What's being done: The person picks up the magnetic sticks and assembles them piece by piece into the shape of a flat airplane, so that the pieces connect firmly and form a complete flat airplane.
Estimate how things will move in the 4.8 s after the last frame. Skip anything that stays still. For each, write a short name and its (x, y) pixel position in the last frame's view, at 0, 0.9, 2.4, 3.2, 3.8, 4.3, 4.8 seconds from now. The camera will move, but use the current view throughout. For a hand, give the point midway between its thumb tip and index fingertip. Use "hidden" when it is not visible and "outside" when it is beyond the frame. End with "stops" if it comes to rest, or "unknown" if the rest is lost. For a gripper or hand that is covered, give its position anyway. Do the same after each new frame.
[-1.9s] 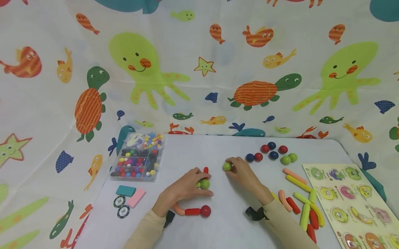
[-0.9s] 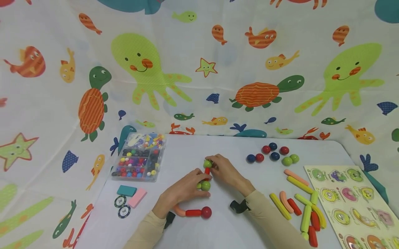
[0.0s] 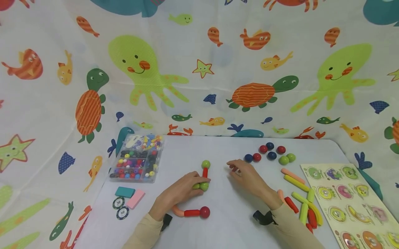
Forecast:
curved peach magnetic stick: (281, 196) (283, 194) (266, 177) (219, 164) (213, 163) stops
right hand: (225, 170) (275, 194) (261, 179) (216, 166) (209, 164) (210, 164) (223, 160)

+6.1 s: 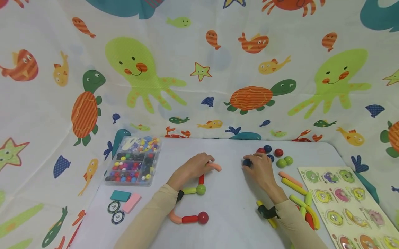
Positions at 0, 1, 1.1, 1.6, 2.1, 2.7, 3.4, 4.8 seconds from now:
dark blue magnetic ball: (247, 163) (228, 172) (226, 171) (225, 171) (224, 168) stops
straight peach magnetic stick: (291, 179) (291, 179) (291, 179) (291, 179) (291, 179) (291, 179) (283, 176) (275, 171)
left hand: (210, 166) (211, 166) (210, 166) (210, 166) (209, 165) (200, 165) (191, 178) (193, 181)
right hand: (241, 164) (222, 172) (221, 173) (219, 173) (218, 170) (230, 169) (281, 174) (269, 170)

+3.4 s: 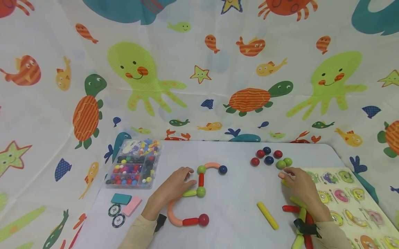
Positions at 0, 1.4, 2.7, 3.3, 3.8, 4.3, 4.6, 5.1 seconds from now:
straight peach magnetic stick: (282, 176) (274, 172) (226, 185) (223, 183) stops
left hand: (191, 179) (193, 183) (198, 185) (201, 192) (201, 191) (201, 191) (201, 189) (206, 186)
right hand: (280, 174) (269, 171) (223, 183) (220, 180) (225, 176) (250, 160) (250, 163) (244, 171)

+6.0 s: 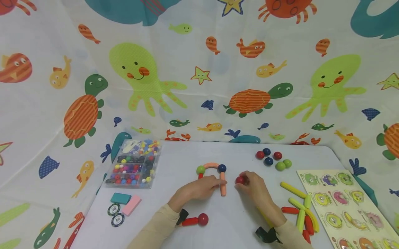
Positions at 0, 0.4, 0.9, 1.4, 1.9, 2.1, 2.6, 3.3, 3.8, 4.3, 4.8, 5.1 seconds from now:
magnetic stick-and-ball assembly: (200, 177) (200, 177) (200, 177) (199, 177) (200, 191) (200, 190) (198, 186) stops
straight peach magnetic stick: (223, 184) (223, 184) (224, 181) (223, 181) (222, 180) (222, 179) (222, 176) (221, 173) stops
red magnetic ball: (241, 180) (237, 186) (229, 196) (227, 195) (226, 194) (225, 194) stops
short red magnetic stick: (290, 210) (290, 210) (290, 210) (290, 210) (290, 210) (290, 210) (290, 210) (290, 210) (291, 209) (285, 205) (246, 186) (226, 185)
left hand: (219, 188) (219, 190) (221, 187) (219, 186) (190, 192) (183, 196) (180, 192) (182, 191) (185, 191) (189, 187) (194, 187) (195, 187)
right hand: (234, 183) (231, 189) (224, 200) (222, 199) (221, 198) (220, 197) (218, 194) (245, 193) (278, 209) (276, 207) (238, 189) (219, 188)

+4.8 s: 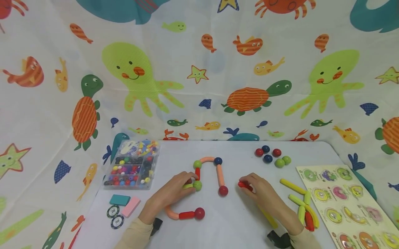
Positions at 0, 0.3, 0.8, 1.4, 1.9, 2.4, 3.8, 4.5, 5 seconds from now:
magnetic stick-and-ball assembly: (198, 185) (197, 185) (197, 185) (197, 185) (197, 186) (197, 185) (196, 180) (197, 167) (197, 167)
green magnetic ball: (198, 165) (198, 165) (198, 165) (198, 165) (198, 165) (198, 165) (196, 160) (195, 149) (194, 148)
curved peach magnetic stick: (208, 159) (208, 159) (208, 159) (208, 159) (208, 159) (208, 159) (205, 154) (203, 143) (203, 143)
dark blue magnetic ball: (218, 161) (218, 161) (218, 161) (218, 161) (218, 161) (218, 161) (215, 155) (213, 143) (212, 143)
straight peach magnetic stick: (221, 176) (221, 176) (221, 176) (221, 176) (221, 176) (219, 175) (217, 168) (215, 155) (214, 155)
red magnetic ball: (223, 191) (223, 191) hidden hidden hidden (223, 191) (219, 183) (218, 168) (217, 168)
short red magnetic stick: (245, 185) (225, 184) (211, 187) (209, 187) (208, 187) (209, 187) (208, 181) (208, 167) (206, 166)
left hand: (193, 186) (194, 187) (195, 187) (195, 187) (195, 187) (199, 188) (172, 189) (176, 174) (182, 204)
right hand: (238, 188) (218, 187) (203, 190) (201, 190) (205, 188) (218, 195) (214, 186) (214, 171) (213, 171)

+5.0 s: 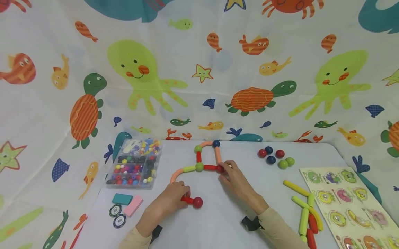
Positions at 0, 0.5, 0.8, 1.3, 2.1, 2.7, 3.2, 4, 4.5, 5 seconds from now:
short red magnetic stick: (313, 223) (313, 223) (313, 223) (313, 223) (313, 223) (308, 217) (280, 196) (207, 203) (200, 207) (200, 208)
left hand: (185, 205) (185, 200) (187, 200) (189, 199) (189, 199) (189, 199) (191, 199) (194, 197) stops
right hand: (216, 172) (217, 170) (232, 170) (272, 165) (309, 214) (300, 221) (273, 199) (203, 208) (197, 208) (197, 208)

